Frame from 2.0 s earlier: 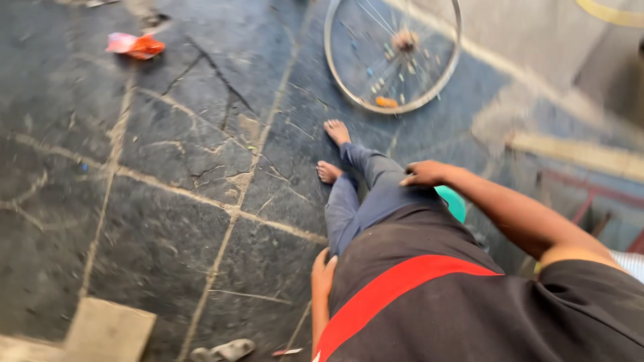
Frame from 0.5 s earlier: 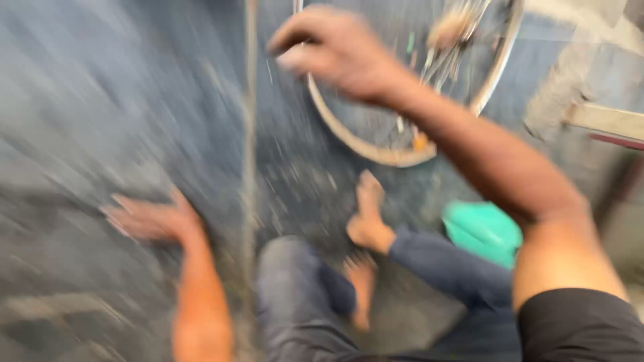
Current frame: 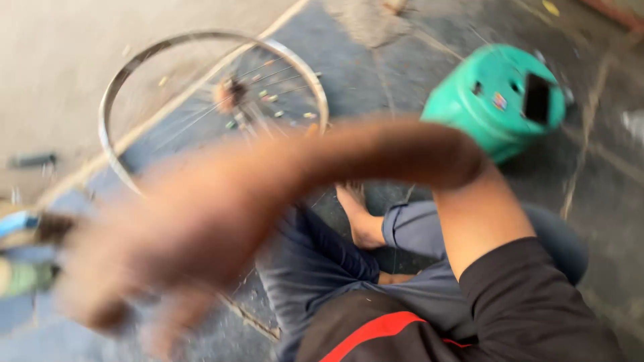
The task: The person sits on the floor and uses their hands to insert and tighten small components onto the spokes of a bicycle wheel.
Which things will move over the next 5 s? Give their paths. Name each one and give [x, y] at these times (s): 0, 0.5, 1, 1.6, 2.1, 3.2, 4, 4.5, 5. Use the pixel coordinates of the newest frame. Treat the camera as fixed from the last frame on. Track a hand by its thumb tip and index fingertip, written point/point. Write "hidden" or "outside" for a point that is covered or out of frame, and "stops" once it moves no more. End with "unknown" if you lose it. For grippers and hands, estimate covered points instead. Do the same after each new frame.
spoked bicycle wheel: [216, 106] [216, 106] [216, 106] [216, 106] [216, 106] [216, 106] [161, 17] outside outside
ring-shaped metal spoke wrench: hidden [289, 66] [289, 66] [289, 66] [289, 66] [290, 76] [273, 105] [268, 106] [276, 103]
right hand: [91, 297]/[78, 265] [325, 304]/[319, 275] [375, 127]/[382, 113] [303, 81]/[309, 71] [278, 83]/[279, 64] [290, 79]/[290, 81] [266, 99]/[263, 98] [262, 82]/[255, 101] [266, 78]/[266, 98]

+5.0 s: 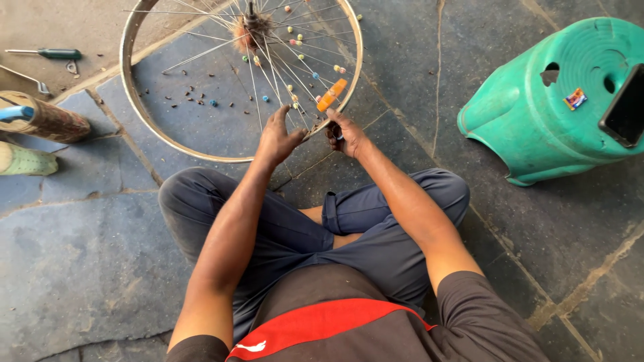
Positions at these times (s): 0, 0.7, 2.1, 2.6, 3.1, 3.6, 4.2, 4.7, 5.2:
spoked bicycle wheel: [241, 58] [256, 71] [261, 84] [265, 68] [282, 69] [275, 71] [263, 85] [266, 94] [284, 71]
ring-shaped metal spoke wrench: [337, 136] [324, 164] hidden hidden hidden hidden hidden hidden hidden
left hand: [303, 131]/[284, 106] [301, 123]/[277, 104] [297, 121]/[285, 110] [306, 126]/[287, 98] [311, 115]/[296, 93] [303, 124]/[299, 87] [306, 121]/[302, 84] [303, 97]/[284, 67] [295, 72]/[287, 48]
right hand: [330, 111]/[330, 128] [324, 134]/[323, 155] [373, 110]/[356, 121] [359, 104]/[357, 114] [335, 149]/[330, 162] [354, 140]/[340, 155] [368, 140]/[359, 144] [353, 133]/[350, 146] [351, 129]/[350, 140]

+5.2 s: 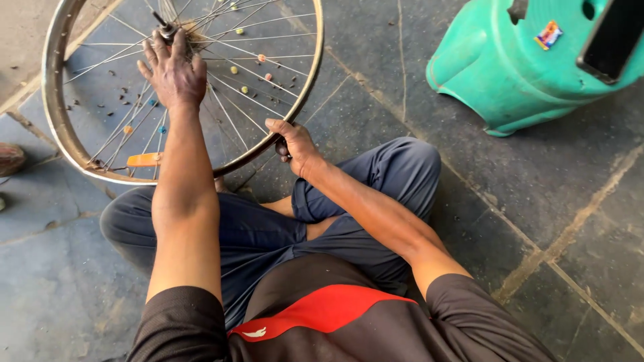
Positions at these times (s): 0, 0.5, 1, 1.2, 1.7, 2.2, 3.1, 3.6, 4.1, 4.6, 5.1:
spoked bicycle wheel: [183, 60] [194, 49] [195, 105] [191, 105] [196, 98] [191, 90] [196, 71] [204, 69] [203, 96] [198, 74] [205, 34]
ring-shaped metal spoke wrench: hidden hidden [285, 149] [282, 149] [280, 165] [290, 155] [308, 137] [307, 137] hidden hidden hidden
left hand: [196, 59]/[179, 30] [205, 58]/[181, 26] [221, 97]/[199, 76] [221, 87]/[204, 85] [214, 88]/[202, 86] [194, 88]/[190, 83] [206, 92]/[180, 91] [227, 58]/[188, 64] [221, 65]/[219, 71] [196, 51]/[189, 49] [213, 55]/[197, 54]
right hand: [270, 121]/[275, 131] [275, 124]/[270, 138] [294, 104]/[265, 129] [292, 104]/[266, 130] [268, 130]/[273, 144] [262, 139]/[261, 155] [297, 99]/[297, 114] [290, 102]/[292, 116] [280, 98]/[282, 110] [266, 111]/[274, 127] [274, 119]/[280, 131]

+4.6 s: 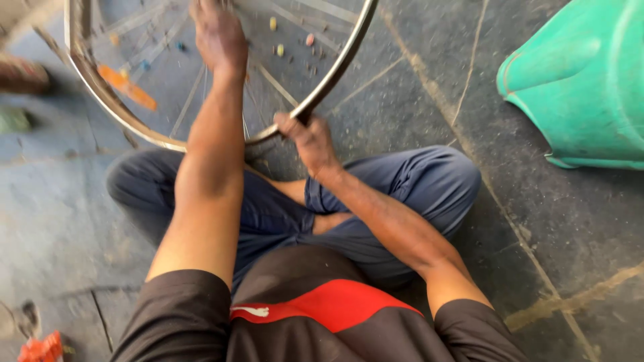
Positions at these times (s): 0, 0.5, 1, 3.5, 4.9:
spoked bicycle wheel: [216, 48] [232, 2] [234, 31] [227, 79] [208, 66]
ring-shaped metal spoke wrench: hidden hidden hidden [345, 127] [363, 123]
left hand: [225, 12]/[217, 8] [242, 21]/[225, 17] [325, 43]/[314, 19] unknown
right hand: [279, 116]/[287, 132] [288, 124]/[293, 135] [292, 129]/[295, 142] [359, 79]/[338, 103] [347, 95]/[343, 108]

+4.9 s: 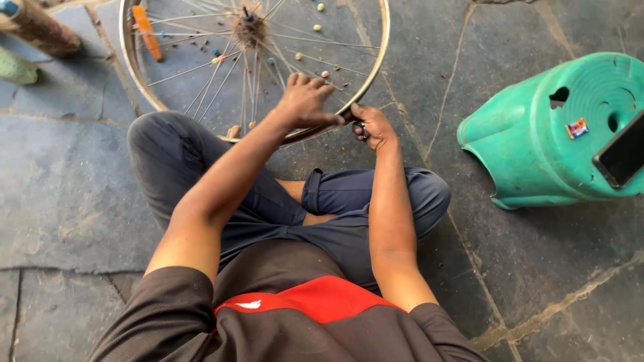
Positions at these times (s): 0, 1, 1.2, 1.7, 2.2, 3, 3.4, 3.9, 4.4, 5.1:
spoked bicycle wheel: [254, 45] [248, 75] [250, 72] [248, 61] [251, 54] [257, 42] [258, 41] [260, 46] [258, 32] [263, 25]
ring-shaped metal spoke wrench: [361, 129] [368, 113] [362, 115] [351, 112] [345, 114] [345, 112] [350, 112] [351, 114] [357, 108] [343, 112]
left hand: [340, 117]/[330, 86] [330, 111]/[336, 104] [331, 110]/[336, 103] [327, 108]/[336, 101] [331, 112]/[337, 101] [336, 114]/[338, 102] [328, 111]/[339, 103] [330, 109]/[345, 97] [343, 102]/[349, 99] [336, 110]/[349, 94]
right hand: [355, 104]/[348, 114] [375, 107]/[373, 106] [365, 109]/[362, 107] [357, 109]/[353, 105] [354, 111]/[349, 109] [351, 112]/[346, 111] [350, 116]/[348, 113] [352, 115]/[355, 112] [351, 105]/[354, 112] [341, 111]/[346, 111]

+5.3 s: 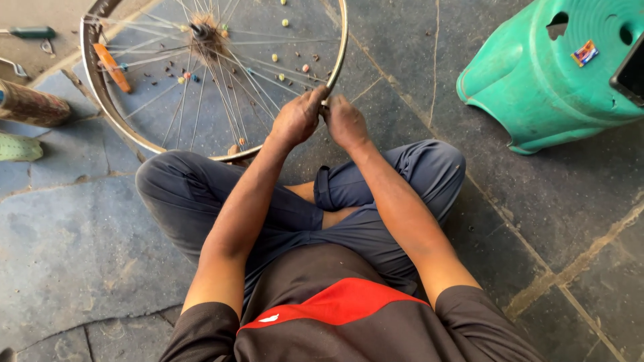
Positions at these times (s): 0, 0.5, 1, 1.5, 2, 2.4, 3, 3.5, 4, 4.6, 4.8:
spoked bicycle wheel: [213, 55] [214, 72] [214, 80] [228, 72] [226, 71] [228, 90] [217, 82] [216, 80] [215, 74] [205, 54] [208, 51]
left hand: [315, 108]/[324, 86] [318, 107]/[321, 71] [316, 108]/[321, 82] [324, 110]/[330, 86] [328, 113]/[324, 80] [325, 102]/[323, 90] [309, 103]/[314, 92] [306, 98]/[310, 89] stops
right hand: [322, 108]/[329, 107] [326, 98]/[325, 111] [336, 90]/[326, 110] [338, 107]/[335, 107] [335, 103]/[333, 96] [337, 111]/[334, 107] [335, 102]/[327, 114] [342, 92]/[323, 120] [335, 96]/[331, 108] [329, 95]/[324, 112] [321, 106]/[327, 107]

